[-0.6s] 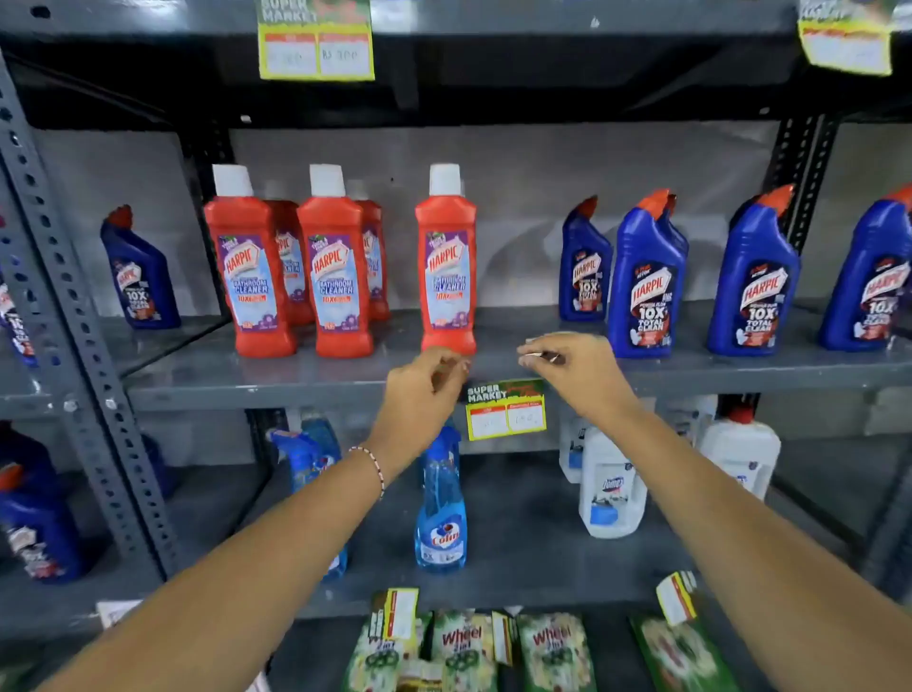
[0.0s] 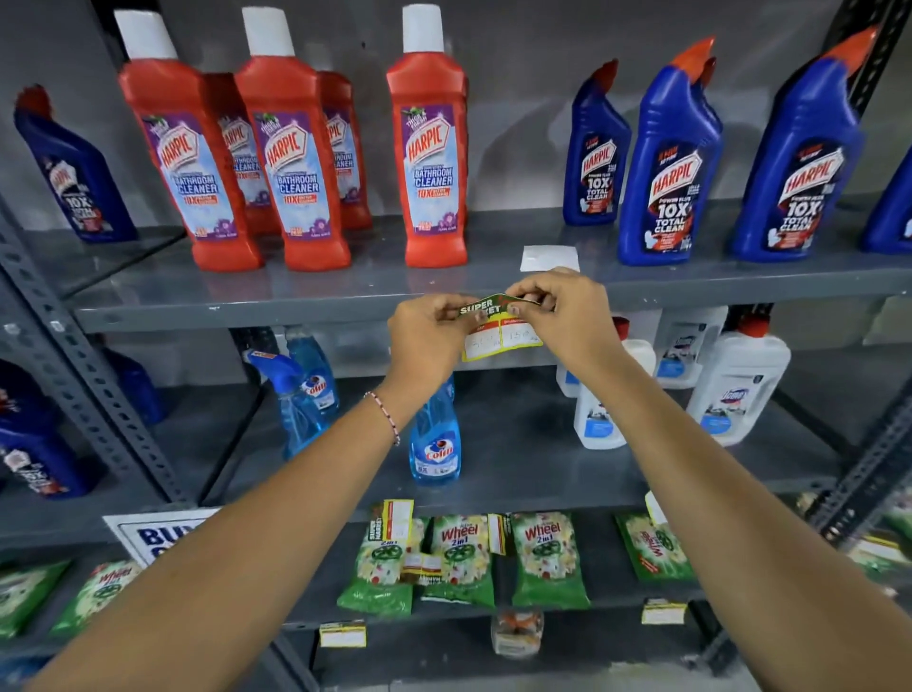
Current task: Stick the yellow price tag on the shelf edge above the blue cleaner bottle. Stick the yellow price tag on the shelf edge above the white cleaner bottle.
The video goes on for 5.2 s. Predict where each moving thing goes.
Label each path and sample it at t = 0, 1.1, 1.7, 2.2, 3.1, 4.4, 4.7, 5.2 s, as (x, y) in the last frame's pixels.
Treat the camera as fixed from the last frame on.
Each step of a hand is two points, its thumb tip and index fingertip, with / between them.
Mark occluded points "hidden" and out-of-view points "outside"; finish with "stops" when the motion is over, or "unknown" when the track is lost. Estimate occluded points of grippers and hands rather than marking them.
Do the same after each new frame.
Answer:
yellow price tag marked 300/150: (499, 328) (301, 334) (299, 330) (301, 338) stops
yellow price tag marked 198/99: (550, 258) (550, 258) (550, 258) (550, 258) (600, 275) (743, 310) (713, 321) (713, 321)
curled yellow price tag: (656, 508) (656, 508) (656, 508) (656, 508) (656, 508) (656, 508) (656, 508) (682, 513)
left hand: (478, 315)/(475, 303) (275, 317)/(265, 322) (245, 303)/(213, 313) (435, 283)/(453, 273) (562, 279)/(560, 276) (728, 288)/(700, 325) (688, 442)/(683, 448) (674, 495)/(676, 496)
right hand: (513, 307)/(509, 293) (312, 307)/(313, 302) (350, 302)/(349, 287) (559, 236)/(552, 226) (602, 259)/(583, 254) (815, 286)/(838, 303) (749, 444)/(754, 447) (687, 520)/(688, 518)

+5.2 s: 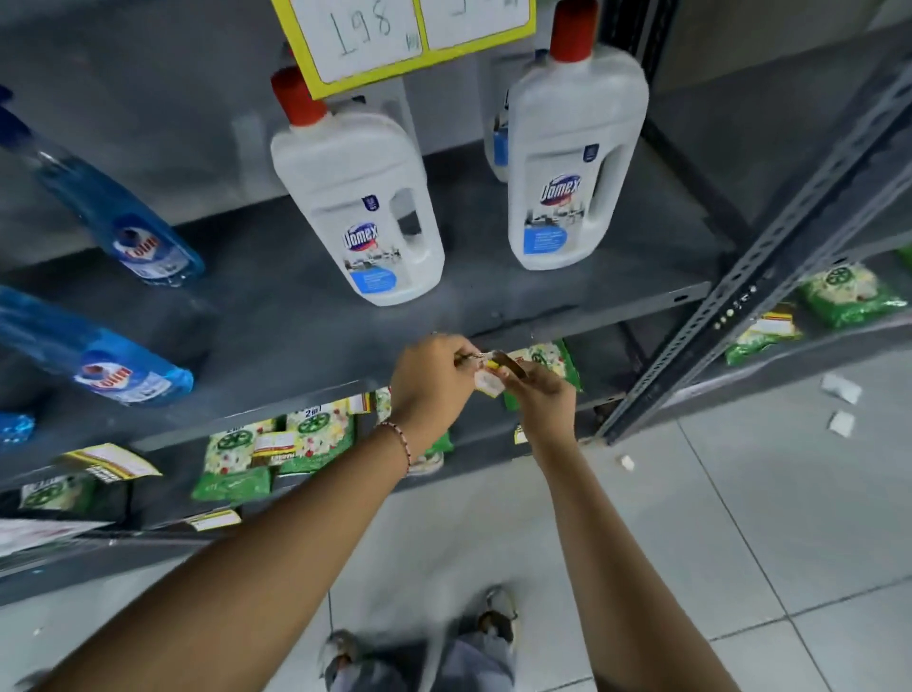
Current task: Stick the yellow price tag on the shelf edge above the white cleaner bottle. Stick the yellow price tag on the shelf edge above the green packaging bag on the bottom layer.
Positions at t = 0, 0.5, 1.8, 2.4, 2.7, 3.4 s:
curled yellow price tag: (494, 374) (490, 371) (465, 373) stops
curled yellow price tag: (111, 461) (111, 461) (111, 461) (92, 493) (78, 489) (77, 483)
left hand: (473, 360)/(478, 359) (468, 370)/(472, 376) (157, 469)/(162, 463) (105, 488)/(76, 504) (62, 477)/(44, 483) (49, 467)/(37, 486)
right hand: (502, 380)/(505, 377) (505, 363)/(505, 354) (158, 451)/(156, 441) (64, 477)/(56, 477) (80, 477)/(80, 480) (89, 464)/(85, 460)

